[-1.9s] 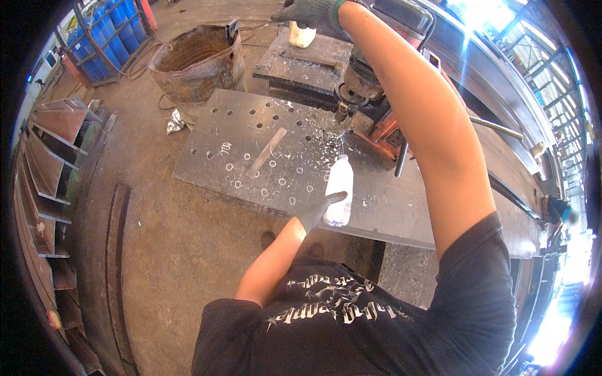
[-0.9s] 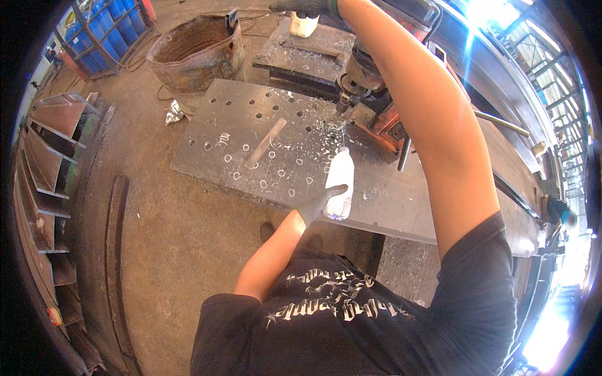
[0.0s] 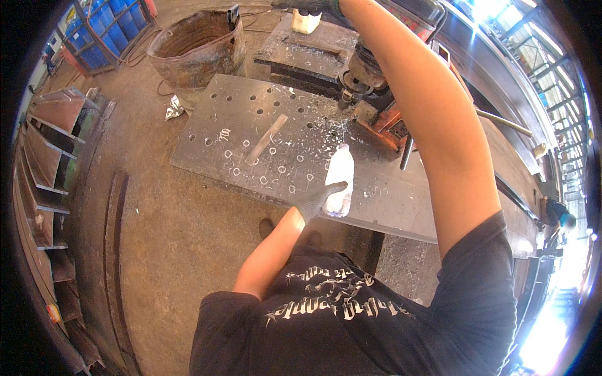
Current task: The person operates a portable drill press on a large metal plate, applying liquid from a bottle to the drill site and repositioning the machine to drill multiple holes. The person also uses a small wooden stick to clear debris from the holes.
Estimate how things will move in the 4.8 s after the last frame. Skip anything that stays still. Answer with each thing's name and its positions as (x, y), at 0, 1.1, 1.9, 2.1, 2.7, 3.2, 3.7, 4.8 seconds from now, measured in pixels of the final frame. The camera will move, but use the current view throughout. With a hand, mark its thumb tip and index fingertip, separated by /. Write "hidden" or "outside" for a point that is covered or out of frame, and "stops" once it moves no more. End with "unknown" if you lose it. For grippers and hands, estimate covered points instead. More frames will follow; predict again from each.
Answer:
right hand: (277, 0)/(300, 5) (275, 2)/(301, 6) (272, 4)/(293, 3) (272, 4)/(292, 2) (275, 6)/(297, 2) (272, 7)/(291, 3) (270, 8)/(288, 5) (267, 9)/(284, 6)

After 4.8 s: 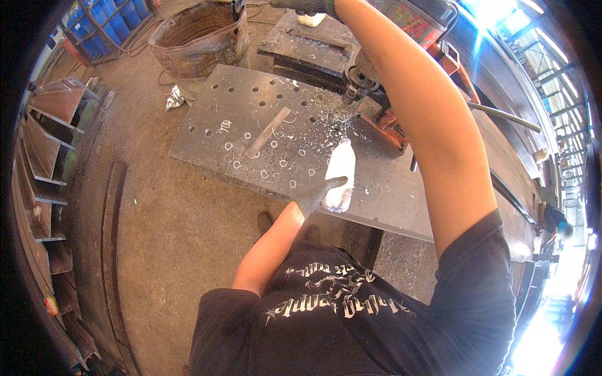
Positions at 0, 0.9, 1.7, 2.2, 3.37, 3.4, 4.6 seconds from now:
clear plastic bottle of white coolant: (340, 173) (340, 173) (341, 172) (340, 172) (342, 170) (341, 169) (340, 158)
orange portable magnetic drill press: (396, 77) (395, 76) (395, 77) (394, 76) (417, 63) (415, 63) (408, 65)
left hand: (346, 179)/(348, 181) (346, 178)/(348, 181) (345, 178)/(347, 178) (345, 175)/(346, 175) (352, 177)/(351, 179) (352, 177)/(351, 178) (351, 168)/(349, 164)
right hand: (275, 0)/outside (274, 2)/outside (274, 2)/outside (273, 3)/(290, 1) outside outside outside

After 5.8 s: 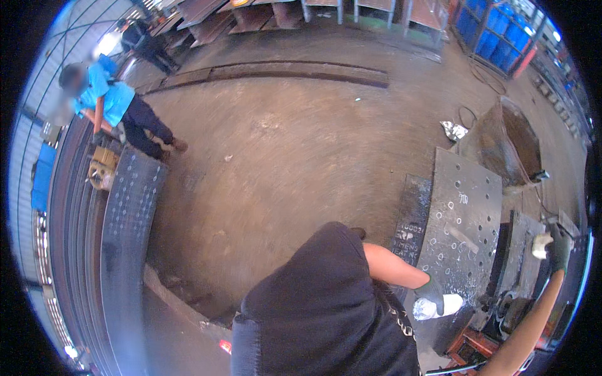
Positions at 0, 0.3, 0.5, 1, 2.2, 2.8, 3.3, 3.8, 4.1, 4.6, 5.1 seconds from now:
clear plastic bottle of white coolant: (440, 305) (441, 306) (442, 306) (444, 304) (442, 305) (441, 307) (437, 311) (428, 310) stops
orange portable magnetic drill press: (503, 331) (507, 324) (507, 328) (510, 323) (507, 326) (506, 331) (495, 339) (515, 338) (517, 333) (514, 336) (516, 330)
left hand: (439, 314)/(433, 313) (441, 315)/(434, 313) (441, 317)/(434, 314) (440, 315)/(433, 312) (437, 316)/(432, 313) (435, 317)/(430, 314) (431, 323)/(428, 319) (423, 318)/(423, 308) (425, 317)/(420, 309) (426, 316)/(416, 310) (428, 314)/(421, 308)
right hand: (554, 227)/(554, 233) (554, 226)/(556, 223) (555, 228)/(557, 230) (554, 237)/(555, 216) (553, 227)/(555, 220) (554, 239)/(553, 217) (553, 239)/(555, 226) (551, 226)/(549, 238) (550, 220)/(548, 231) stops

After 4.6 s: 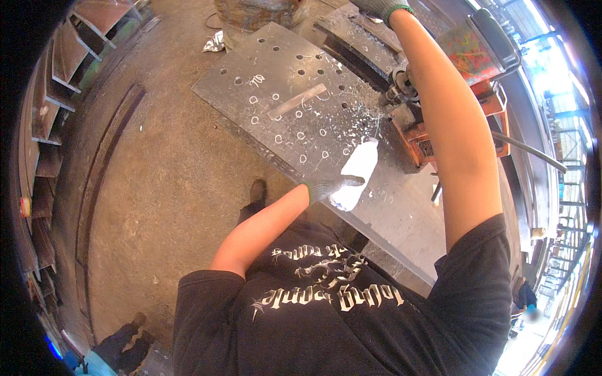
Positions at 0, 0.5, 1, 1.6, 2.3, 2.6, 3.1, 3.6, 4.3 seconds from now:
orange portable magnetic drill press: (455, 98) (450, 93) (436, 114) (440, 98) (441, 93) (439, 95) (439, 96) (451, 110) (457, 97)
left hand: (361, 180)/(352, 180) (359, 178)/(352, 176) (370, 181)/(370, 181) (368, 177)/(363, 177) (371, 175)/(365, 176) (368, 177)/(362, 176) (369, 176)/(364, 175) (369, 176)/(367, 182) (363, 180)/(356, 175)

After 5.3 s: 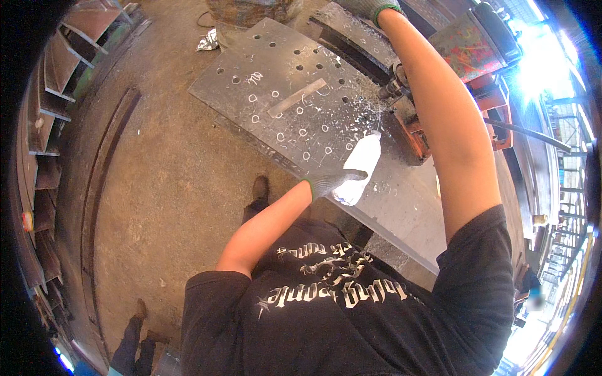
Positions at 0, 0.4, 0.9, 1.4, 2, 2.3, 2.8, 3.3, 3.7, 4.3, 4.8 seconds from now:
clear plastic bottle of white coolant: (358, 166) (358, 167) (358, 165) (363, 156) (354, 157) (351, 155) (346, 154) (345, 156) (343, 156) (341, 152) (346, 157)
orange portable magnetic drill press: (457, 88) (455, 88) (459, 89) (460, 85) (458, 84) (458, 83) stops
left hand: (364, 174)/(357, 172) (362, 174)/(357, 172) (365, 173)/(359, 170) (368, 173)/(362, 156) (360, 162)/(356, 166) (356, 159)/(354, 165) (349, 159)/(349, 165) (346, 160)/(348, 165) (344, 160)/(346, 166) (342, 157)/(346, 158) (346, 161)/(346, 169)
right hand: outside outside outside/(358, 0) outside/(354, 13) outside/(355, 9) (343, 0)/(356, 11) (341, 6)/(353, 17) (342, 8)/(357, 15) (344, 9)/(353, 20) (344, 12)/(354, 19) (341, 10)/(356, 16)

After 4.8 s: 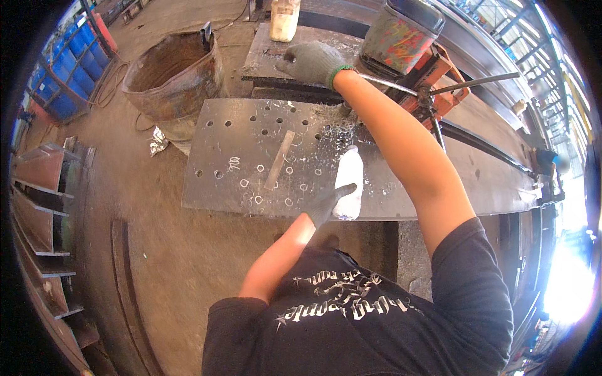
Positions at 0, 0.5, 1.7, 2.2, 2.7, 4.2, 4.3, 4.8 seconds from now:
clear plastic bottle of white coolant: (349, 182) (349, 181) (350, 183) (276, 169) (195, 188) (212, 187) stops
orange portable magnetic drill press: (407, 68) (409, 71) (411, 73) (409, 76) (400, 85) (373, 60) (374, 63) (380, 71)
left hand: (352, 187)/(354, 190) (352, 185)/(353, 186) (349, 187)/(350, 190) (292, 187)/(272, 175) (214, 190)/(188, 187) (417, 190)/(423, 181) (418, 193)/(424, 183) (417, 194)/(426, 185)
right hand: (278, 65)/(291, 60) (283, 65)/(292, 64) (285, 69)/(291, 67) (283, 86)/(292, 83) (545, 128)/(539, 123) (412, 93)/(407, 95) (413, 94)/(409, 96) (427, 103)/(427, 102)

